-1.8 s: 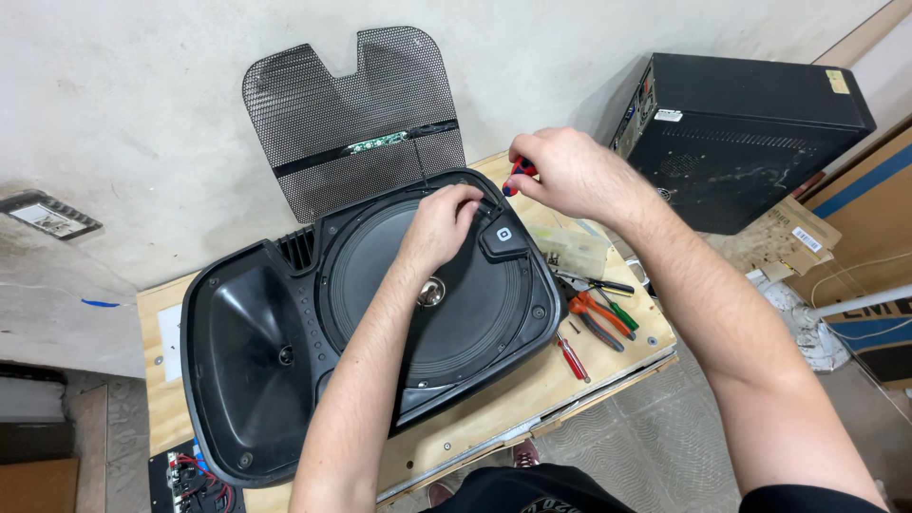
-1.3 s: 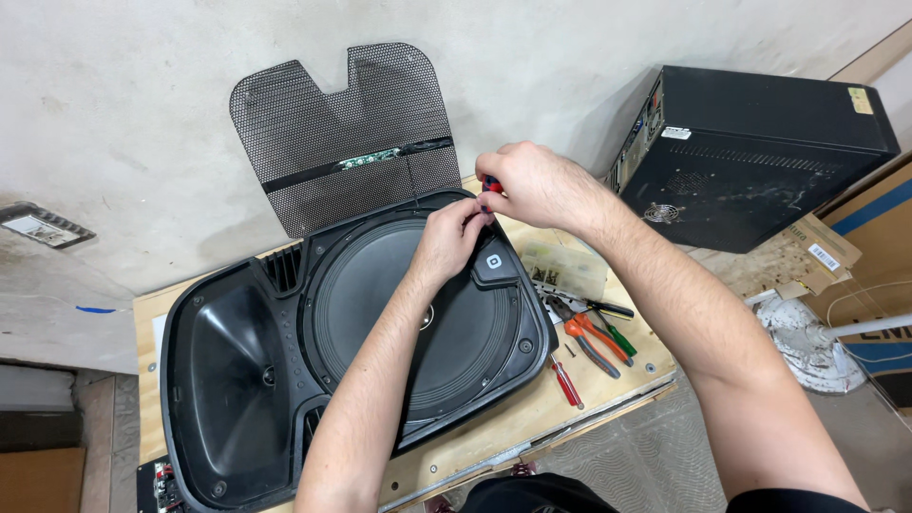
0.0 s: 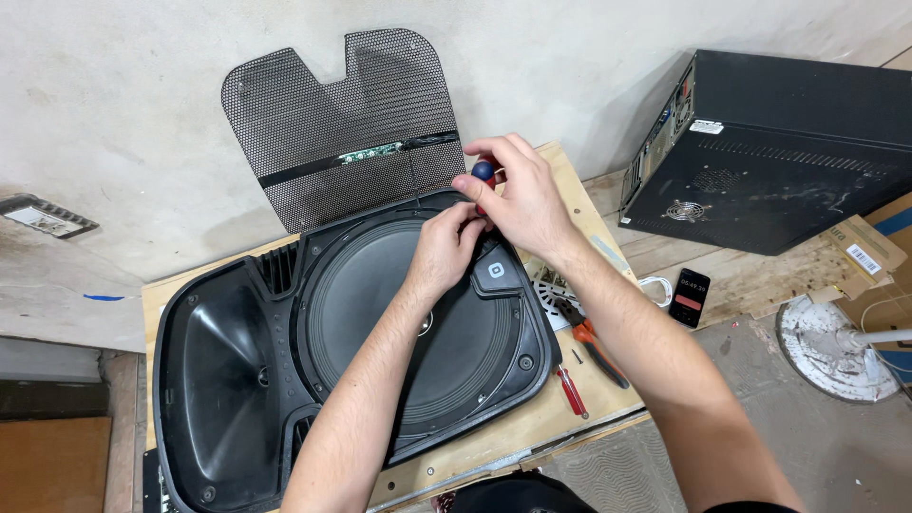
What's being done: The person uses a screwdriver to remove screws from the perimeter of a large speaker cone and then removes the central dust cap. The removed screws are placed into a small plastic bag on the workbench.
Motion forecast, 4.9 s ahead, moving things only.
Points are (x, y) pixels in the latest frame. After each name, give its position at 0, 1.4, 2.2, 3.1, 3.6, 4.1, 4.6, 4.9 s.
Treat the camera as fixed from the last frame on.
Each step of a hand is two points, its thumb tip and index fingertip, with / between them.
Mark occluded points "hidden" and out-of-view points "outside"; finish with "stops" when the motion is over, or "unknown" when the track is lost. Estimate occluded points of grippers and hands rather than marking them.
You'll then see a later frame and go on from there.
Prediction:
red and blue screwdriver: (484, 185) (470, 204) (482, 209) (472, 191) (469, 199) (474, 206) (472, 192) (471, 194)
right hand: (454, 177)/(467, 147) (467, 160)/(455, 167) (457, 159)/(445, 154) (460, 216)/(470, 189) (465, 211)/(469, 199) (458, 143)/(458, 168) (438, 158)/(434, 159) (431, 166)/(434, 184)

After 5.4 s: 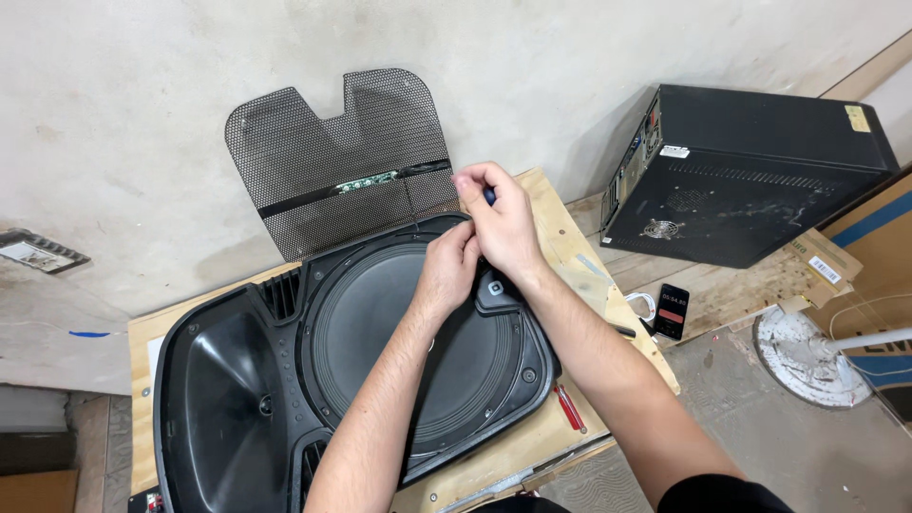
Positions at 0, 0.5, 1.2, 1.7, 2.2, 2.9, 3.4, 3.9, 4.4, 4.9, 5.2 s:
red and blue screwdriver: (486, 208) (476, 224) (478, 211) (478, 229) (486, 228) (482, 233) (475, 231) (469, 215) (467, 226) (467, 214) (464, 211)
right hand: (459, 180)/(454, 175) (440, 190)/(437, 204) (452, 181)/(444, 174) (434, 195)/(433, 208) (458, 202)/(464, 219) (447, 213)/(439, 230) (427, 194)/(426, 216) (446, 208)/(486, 205) (471, 242)/(468, 230) (444, 220)/(465, 199) (460, 205)/(452, 183)

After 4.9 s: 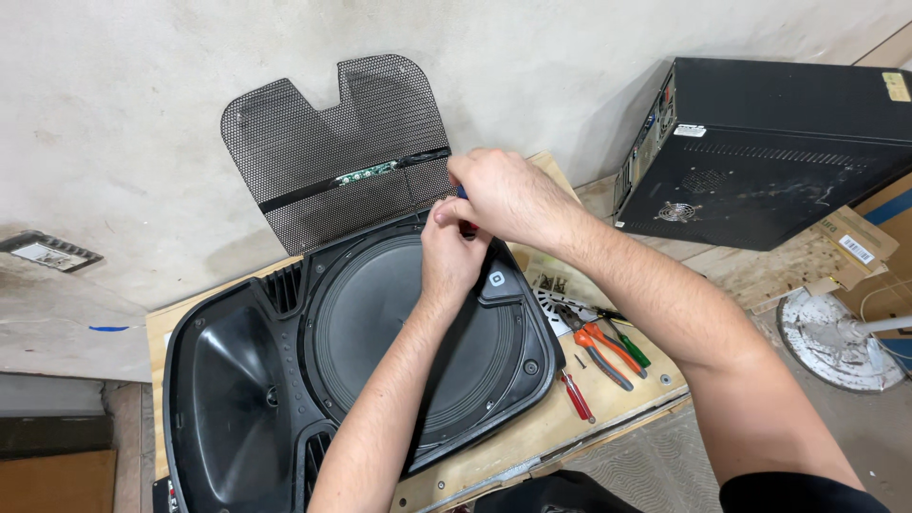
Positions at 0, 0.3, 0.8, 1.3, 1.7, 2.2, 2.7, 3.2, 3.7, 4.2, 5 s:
red and blue screwdriver: (463, 202) (460, 199) (472, 202) (464, 214) (464, 197) (464, 211) (468, 201) (477, 206) (491, 200) (518, 211) (421, 280)
left hand: (489, 220)/(471, 217) (484, 216)/(469, 208) (473, 217)/(475, 210) (484, 225)/(467, 212) (480, 220)/(460, 217) (480, 225)/(469, 218) (490, 223)/(474, 206) (488, 225)/(473, 207) (475, 250)/(472, 240) (489, 239)/(475, 241) (392, 321)/(398, 313)
right hand: (438, 209)/(459, 187) (455, 193)/(446, 171) (454, 172)/(448, 190) (462, 217)/(461, 209) (450, 209)/(483, 188) (465, 222)/(459, 221) (474, 212)/(474, 196) (481, 209)/(475, 190) (488, 203)/(486, 187) (519, 210)/(515, 191) (417, 287)/(410, 264)

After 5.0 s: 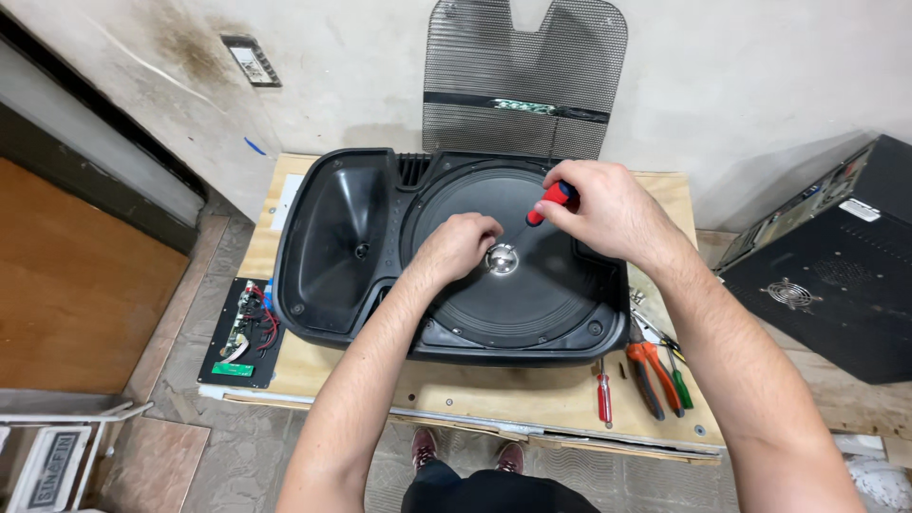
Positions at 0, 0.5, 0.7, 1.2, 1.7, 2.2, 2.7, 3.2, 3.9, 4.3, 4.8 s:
red and blue screwdriver: (549, 204) (436, 157) (419, 152) (420, 155) (410, 158) (415, 166) (417, 172) (430, 174) (413, 169) stops
left hand: (491, 239)/(497, 237) (417, 184)/(429, 167) (416, 179)/(423, 165) (417, 178)/(425, 170) (387, 138)/(397, 104) (412, 150)/(427, 131) (417, 164)/(420, 150) (420, 175)/(424, 167) (408, 155)/(397, 144) (410, 147)/(399, 142) (418, 154)/(401, 147)
right hand: (543, 207)/(546, 187) (430, 161)/(434, 130) (402, 153)/(407, 121) (404, 152)/(412, 122) (407, 180)/(416, 166) (415, 190)/(422, 177) (417, 196)/(419, 183) (422, 195)/(421, 193) (402, 185)/(407, 174) (401, 182)/(405, 174) (407, 192)/(416, 185)

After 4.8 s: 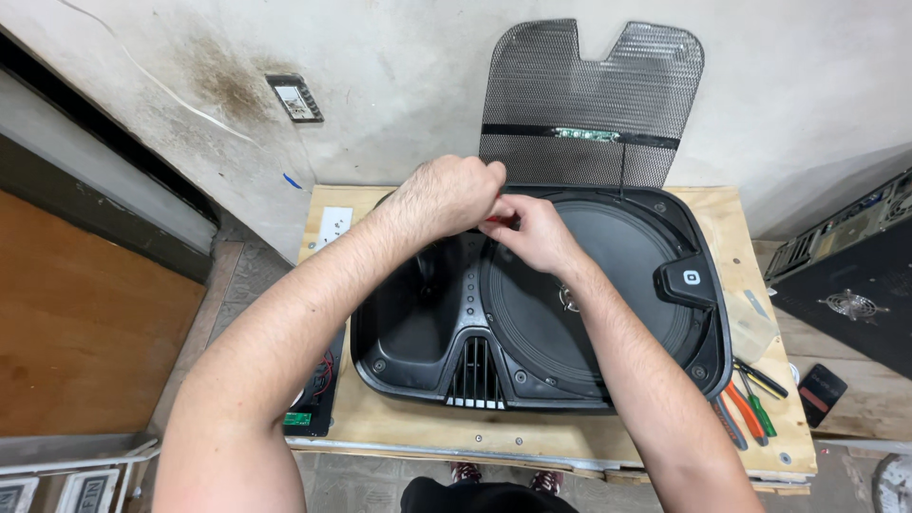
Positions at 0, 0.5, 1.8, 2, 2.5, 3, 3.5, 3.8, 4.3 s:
red and blue screwdriver: (494, 217) (493, 218) (501, 198) (497, 211) (500, 218) stops
left hand: (503, 197)/(481, 189) (499, 190)/(481, 186) (499, 191)/(485, 184) (497, 184)/(486, 182) (498, 218)/(490, 198) (501, 204)/(493, 193) (505, 206)/(499, 188) (529, 204)/(483, 196) (525, 199)/(476, 187)

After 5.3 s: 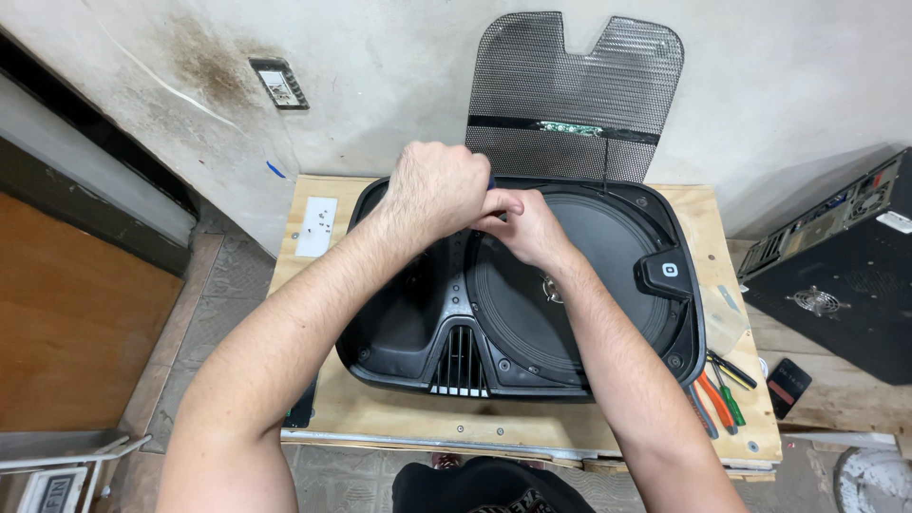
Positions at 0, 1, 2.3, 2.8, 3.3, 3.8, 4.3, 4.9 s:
red and blue screwdriver: (487, 201) (485, 211) (466, 220) (457, 252) (458, 257) (473, 273) (475, 280) (478, 283)
left hand: (491, 186)/(467, 186) (508, 190)/(469, 173) (472, 205)/(455, 197) (475, 225)/(456, 230) (474, 227)/(456, 233) (478, 247)/(499, 251) (490, 245)/(492, 271) (518, 264)/(495, 287)
right hand: (470, 226)/(475, 222) (472, 229)/(481, 226) (516, 255)/(510, 249) (481, 300)/(476, 299) (468, 308)/(466, 306) (474, 309)/(480, 302) (489, 301)/(489, 299) (470, 307)/(479, 305)

